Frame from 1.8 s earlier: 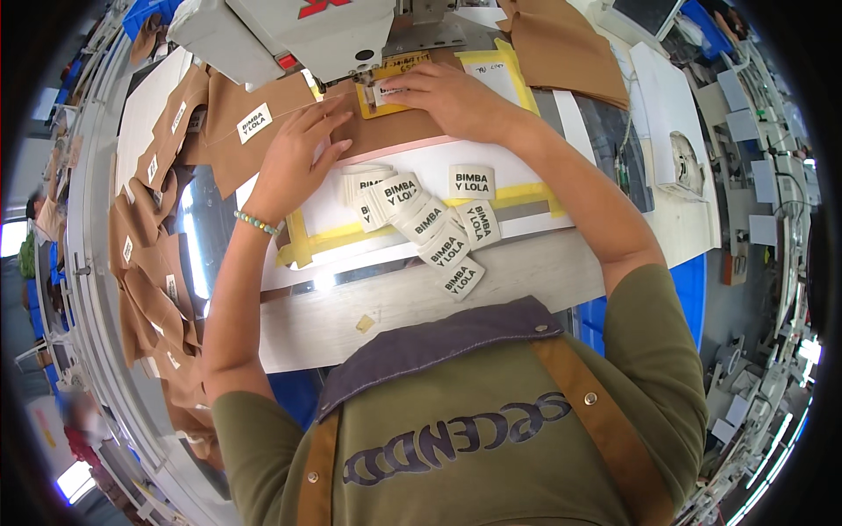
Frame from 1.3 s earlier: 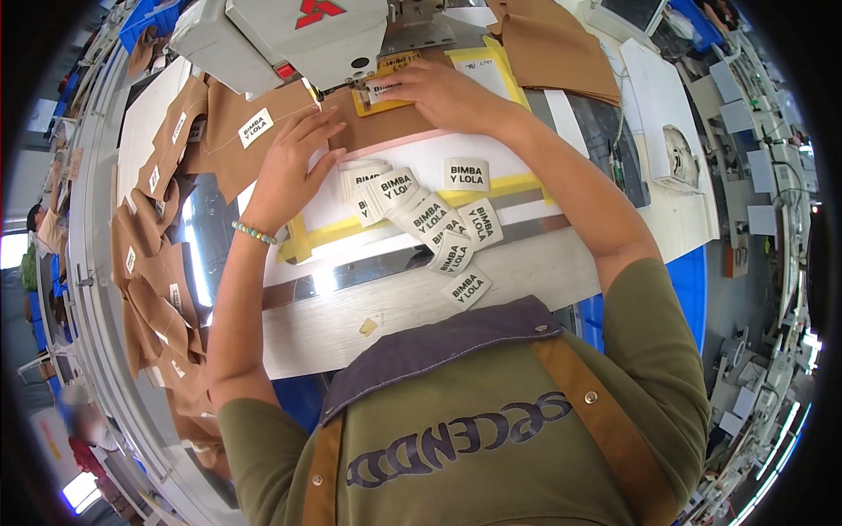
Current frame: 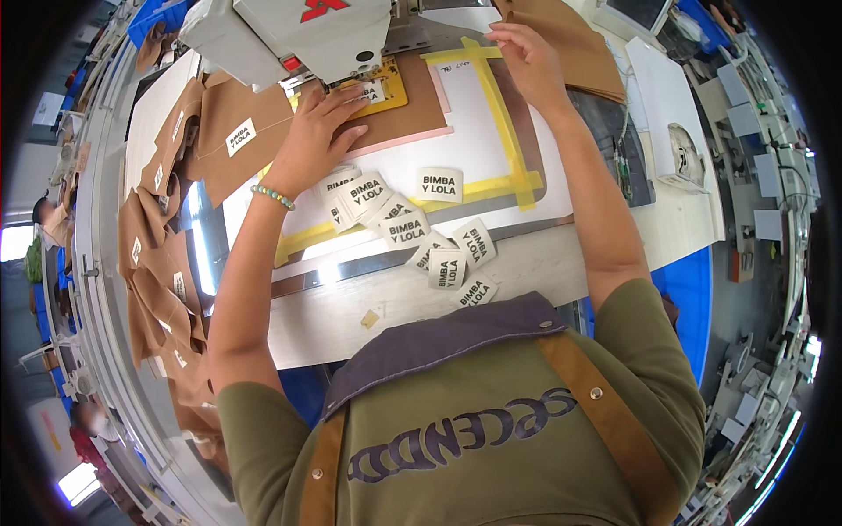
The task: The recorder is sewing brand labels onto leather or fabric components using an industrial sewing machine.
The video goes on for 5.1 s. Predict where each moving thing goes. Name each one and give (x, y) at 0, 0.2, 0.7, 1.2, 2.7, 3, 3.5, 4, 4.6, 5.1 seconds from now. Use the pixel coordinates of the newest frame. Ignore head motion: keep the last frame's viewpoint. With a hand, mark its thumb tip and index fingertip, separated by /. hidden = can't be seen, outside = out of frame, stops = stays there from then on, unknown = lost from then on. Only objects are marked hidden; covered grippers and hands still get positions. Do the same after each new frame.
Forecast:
brown fabric panel: (388, 118) (386, 122) (385, 124) (383, 110) (398, 121) (395, 123) (309, 116) (287, 122) stops
brown fabric panel: (574, 47) (574, 47) (574, 47) (574, 47) (574, 47) (574, 47) (574, 47) (560, 47) (506, 43) (501, 39)
white BIMBA Y LOLA label: (367, 92) (363, 94) (364, 96) (358, 85) (388, 90) (388, 90) (291, 121) (268, 118) stops
left hand: (355, 127)/(361, 98) (356, 128)/(367, 102) (356, 129)/(367, 103) (359, 117)/(367, 94) (353, 120)/(339, 109) (358, 129)/(345, 127) (259, 150)/(253, 152) (234, 140)/(228, 113) (425, 154)/(443, 122) (479, 104)/(501, 72)
right hand: (503, 43)/(488, 36) (501, 43)/(488, 34) (500, 46)/(488, 39) (500, 46)/(487, 39) (443, 141)/(445, 116) (445, 123)/(450, 116) (501, 102)/(501, 97) (540, 72)/(537, 62) (508, 85)/(508, 79) (511, 83)/(505, 79)

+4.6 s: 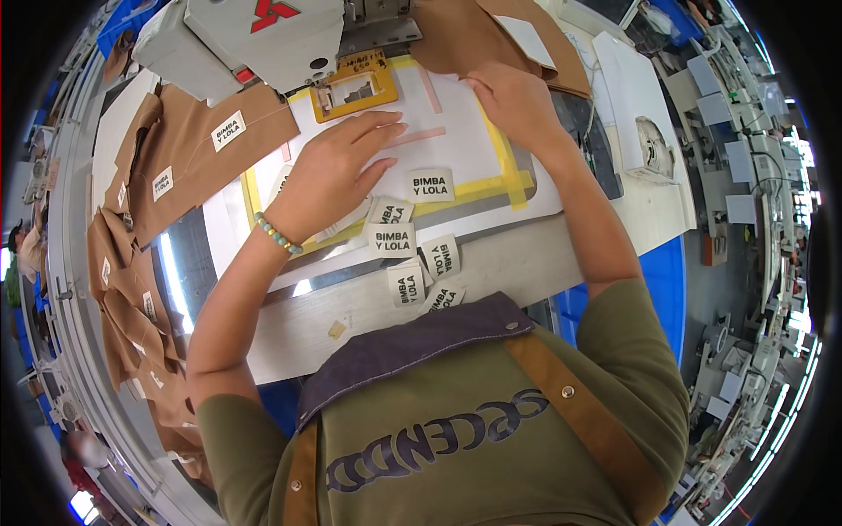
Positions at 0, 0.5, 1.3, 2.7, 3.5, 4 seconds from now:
brown fabric panel: (467, 42) (460, 39) (445, 57) (350, 122) (342, 126) (356, 123)
left hand: (385, 159)/(402, 126) (440, 105)/(463, 71) (415, 110)/(420, 105) (278, 175)/(286, 145) (293, 187)/(289, 144) (307, 193)/(303, 150)
right hand: (470, 84)/(470, 78) (473, 83)/(468, 78) (495, 56)/(506, 46) (429, 153)/(420, 109) (427, 155)/(415, 110) (438, 157)/(425, 109)

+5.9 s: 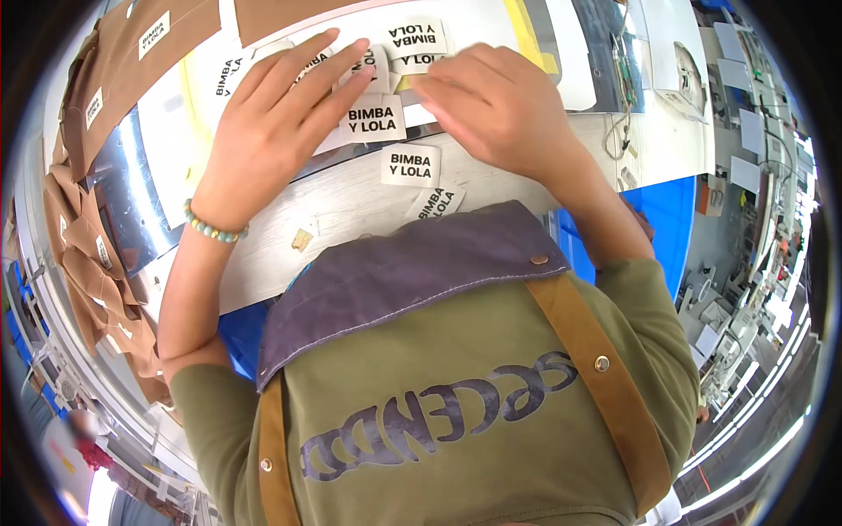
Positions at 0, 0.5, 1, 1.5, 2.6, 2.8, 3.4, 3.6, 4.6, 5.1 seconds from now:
brown fabric panel: (303, 13) (303, 13) (303, 13) (303, 13) (303, 13) (303, 13) (303, 13) outside outside outside
white BIMBA Y LOLA label: (438, 203) (413, 200) (402, 78) (335, 23) outside outside outside outside outside outside
white BIMBA Y LOLA label: (410, 166) (405, 172) (408, 31) hidden outside stops
left hand: (331, 109)/(365, 76) (352, 132)/(380, 107) (314, 98)/(333, 64) (332, 37)/(345, 38) (288, 1)/outside (284, 14)/outside (313, 21)/outside (303, 13)/outside (275, 22)/outside (248, 23)/outside
right hand: (433, 104)/(426, 85) (450, 199)/(429, 185) (447, 77)/(421, 58) (381, 34)/outside outside outside outside outside outside outside

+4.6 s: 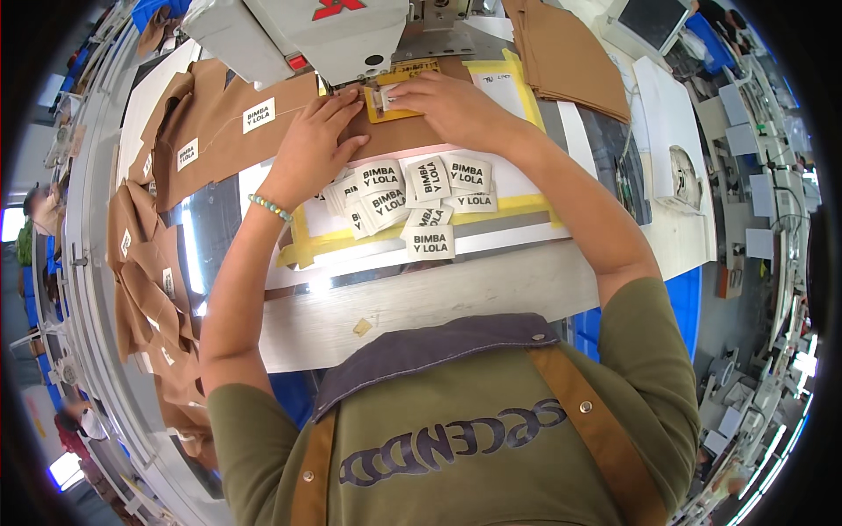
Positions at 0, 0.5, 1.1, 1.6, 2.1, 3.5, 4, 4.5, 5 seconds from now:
brown fabric panel: (399, 131) (390, 115) (416, 105) (396, 127) (399, 129) (366, 120) (401, 130) stops
white BIMBA Y LOLA label: (392, 97) (388, 84) (396, 80) (372, 98) (374, 97) (359, 89) (359, 89) (397, 92) (402, 92)
left hand: (357, 139)/(358, 102) (336, 135)/(336, 104) (359, 132)/(362, 99) (361, 130)/(369, 104) (364, 132)/(372, 105) (303, 141)/(307, 98) (350, 140)/(353, 102) (355, 116)/(338, 101) (367, 133)/(354, 132)
right hand: (429, 108)/(391, 104) (418, 97)/(386, 89) (505, 47)/(491, 37) (508, 46)/(494, 35) (502, 47)/(489, 36) (427, 118)/(424, 92) (454, 140)/(456, 108) (453, 143)/(453, 120) (445, 122)/(459, 105)

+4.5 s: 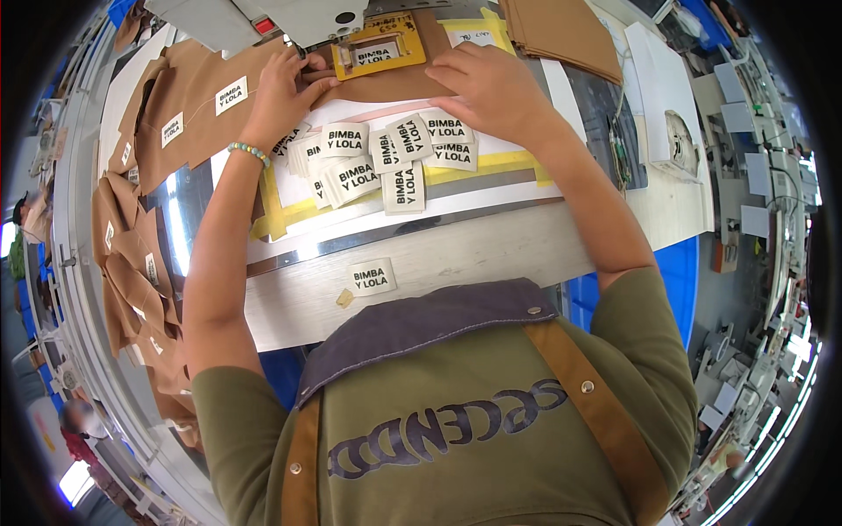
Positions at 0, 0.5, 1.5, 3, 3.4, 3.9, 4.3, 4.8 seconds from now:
brown fabric panel: (382, 85) (381, 92) (357, 97) (281, 100) (248, 91) stops
brown fabric panel: (560, 32) (560, 32) (560, 32) (560, 32) (560, 32) (560, 32) (559, 13) (552, 11)
white BIMBA Y LOLA label: (375, 55) (381, 55) (338, 93) (267, 101) (234, 92) stops
left hand: (332, 81)/(315, 69) (344, 98)/(332, 98) (291, 111)/(286, 111) (258, 123)/(230, 100) (221, 115)/(198, 104) (320, 168)/(315, 119) (410, 192)/(418, 125) (388, 154)/(395, 112)
right hand: (435, 102)/(434, 79) (426, 82)/(441, 65) (426, 122)/(423, 101) (429, 121)/(418, 103) (538, 61)/(538, 47) (545, 46)/(541, 41) (535, 45)/(537, 39) (551, 38)/(551, 42)

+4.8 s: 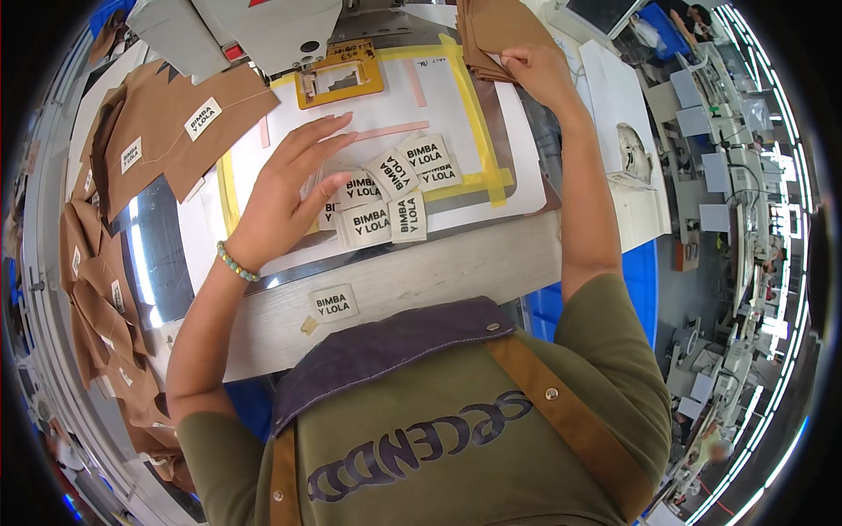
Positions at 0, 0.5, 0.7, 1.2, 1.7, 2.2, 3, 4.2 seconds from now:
brown fabric panel: (508, 34) (490, 40) (449, 52) (427, 73) (377, 102) (340, 112) (336, 112) (331, 107)
brown fabric panel: hidden hidden (538, 47) (553, 54) (506, 38) (506, 38) (506, 38) (445, 62)
left hand: (346, 182)/(353, 140) (361, 150)/(379, 111) (374, 129)/(392, 93) (359, 122)/(374, 110) (292, 136)/(304, 124) (272, 148)/(286, 132) (212, 128)/(191, 104) (282, 143)/(278, 109)
right hand: (505, 60)/(506, 64) (452, 84)/(438, 72) (414, 116)/(395, 103) (487, 24)/(483, 12) (579, 19)/(577, 8) (410, 129)/(406, 85) (418, 116)/(409, 83) (512, 31)/(510, 21)

